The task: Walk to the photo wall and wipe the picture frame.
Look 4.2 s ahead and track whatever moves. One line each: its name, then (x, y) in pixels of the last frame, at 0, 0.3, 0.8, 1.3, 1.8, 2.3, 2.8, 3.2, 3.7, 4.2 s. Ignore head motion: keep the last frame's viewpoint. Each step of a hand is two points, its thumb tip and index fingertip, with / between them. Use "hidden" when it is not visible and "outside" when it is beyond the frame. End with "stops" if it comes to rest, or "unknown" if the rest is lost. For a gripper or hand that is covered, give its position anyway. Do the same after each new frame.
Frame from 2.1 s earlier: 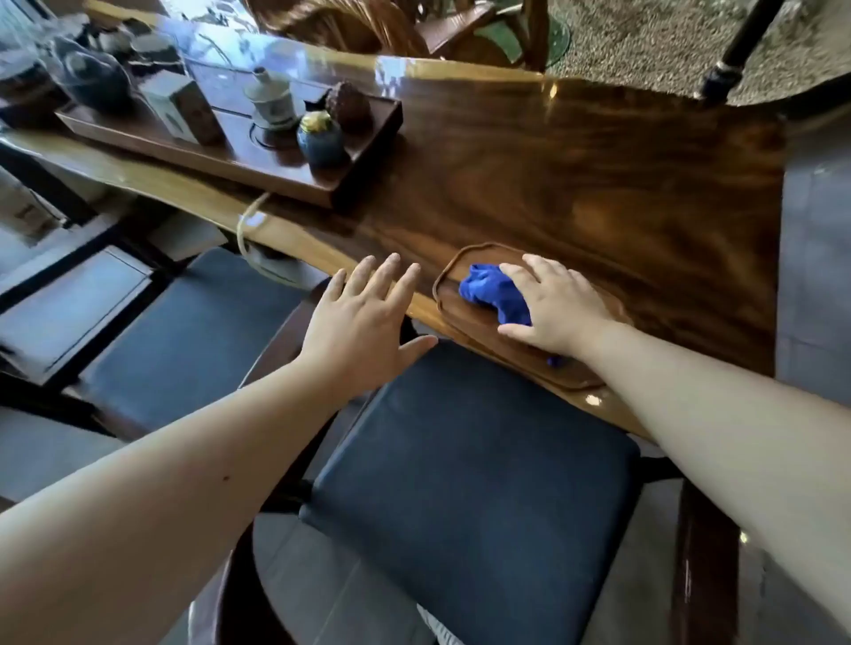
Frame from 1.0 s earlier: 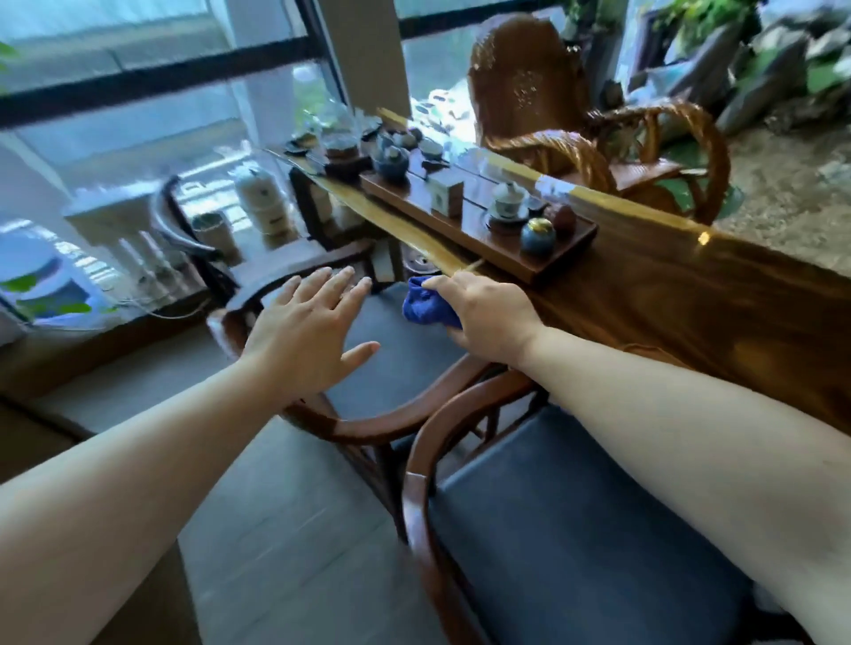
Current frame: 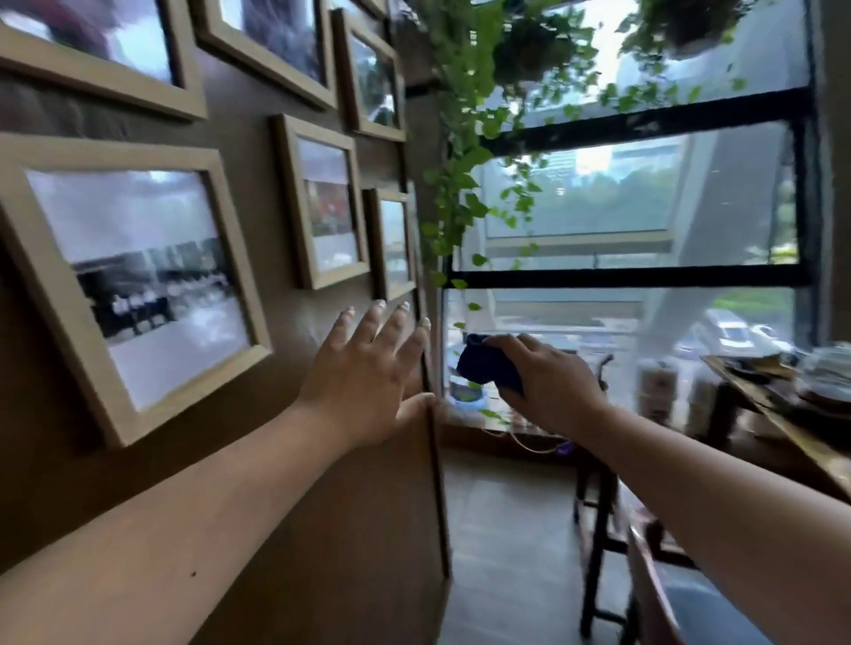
blue cloth: (488, 364) (367, 312) (190, 221) (130, 233) (123, 255) (182, 283) (238, 301) (173, 382) (245, 313) outside
left hand: (434, 395)/(421, 317) (323, 333)/(304, 262) (119, 269)/(69, 134) (87, 270)/(53, 124) (88, 267)/(66, 130) (96, 269)/(61, 125) (95, 269)/(62, 127) (92, 266)/(63, 125) (87, 268)/(53, 128) outside
right hand: (497, 386)/(489, 342) (374, 331)/(365, 291) (198, 249)/(195, 190) (146, 281)/(114, 219) (135, 293)/(99, 227) (188, 316)/(161, 261) (246, 329)/(229, 290) (192, 410)/(144, 371) (260, 331)/(224, 295) (63, 12)/outside

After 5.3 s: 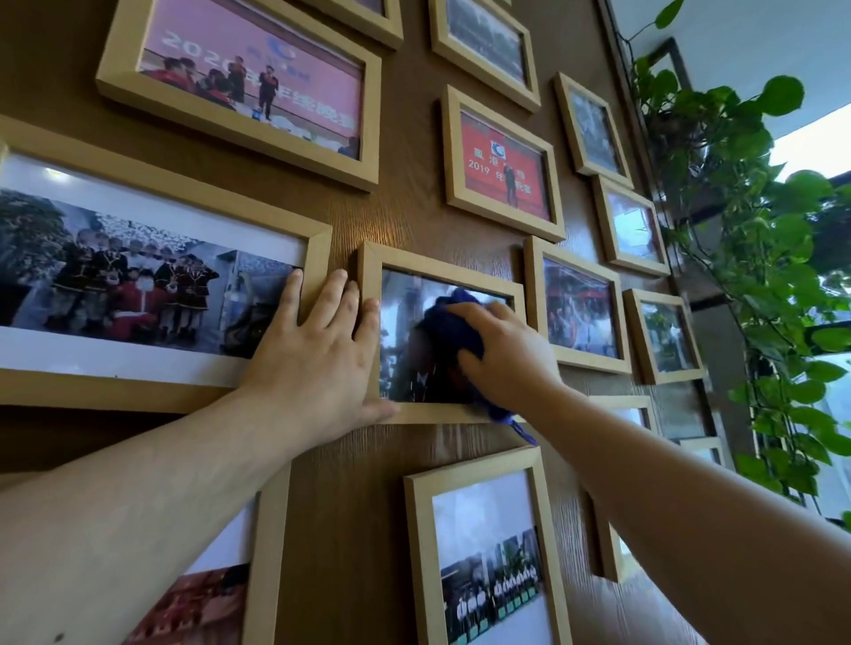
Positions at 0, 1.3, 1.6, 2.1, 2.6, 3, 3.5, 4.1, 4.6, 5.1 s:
blue cloth: (455, 332) (528, 404) (474, 359) (213, 257) (112, 231) (195, 264) (200, 303) (4, 337) (280, 373) (219, 553)
left hand: (410, 398)/(375, 287) (408, 397)/(378, 296) (341, 401)/(328, 300) (15, 375)/outside (15, 377)/outside (2, 375)/outside outside outside outside outside/(4, 476)
right hand: (459, 348)/(452, 303) (538, 411)/(516, 383) (481, 382)/(461, 338) (222, 291)/(203, 225) (125, 259)/(112, 204) (198, 283)/(194, 227) (212, 323)/(196, 272) outside (282, 395)/(271, 348) (211, 608)/(219, 525)

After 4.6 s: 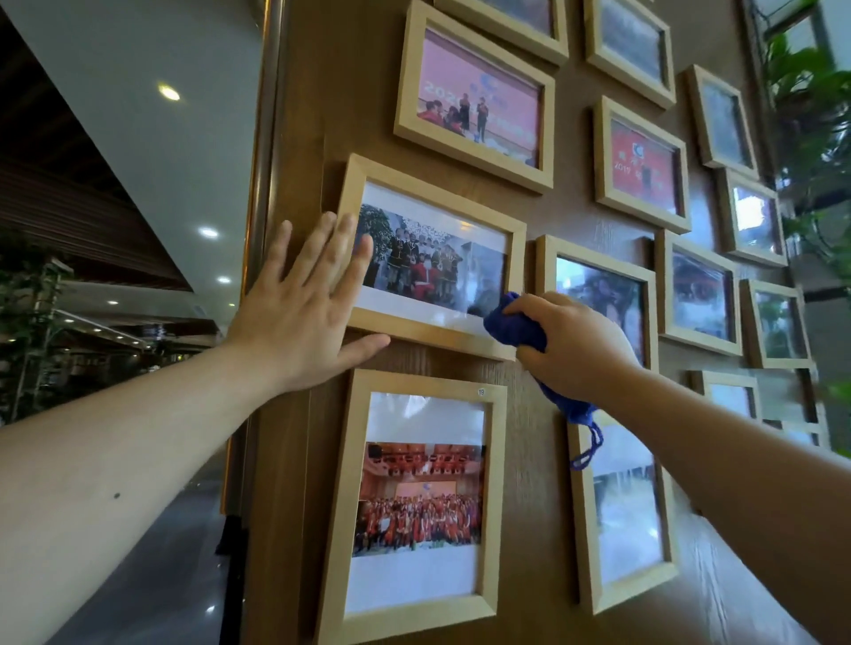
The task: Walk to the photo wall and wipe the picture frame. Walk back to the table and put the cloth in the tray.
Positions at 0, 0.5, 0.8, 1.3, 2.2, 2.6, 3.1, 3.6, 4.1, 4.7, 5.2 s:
blue cloth: (516, 328) (479, 435) (411, 428) (474, 458) (392, 596) (451, 591) (499, 537) (708, 545) outside outside hidden
left hand: (394, 336)/(365, 232) (370, 434)/(375, 374) (365, 422)/(371, 377) (360, 416)/(371, 375) (359, 420)/(373, 377) (357, 419)/(371, 376) (386, 444)/(398, 389) (633, 529)/(628, 469) outside/(843, 539) outside unknown
right hand: (518, 342)/(508, 312) (479, 464)/(475, 419) (408, 457)/(406, 406) (472, 485)/(467, 443) (416, 625)/(376, 584) (470, 619)/(435, 585) (515, 568)/(484, 521) (730, 572)/(688, 505) outside outside unknown

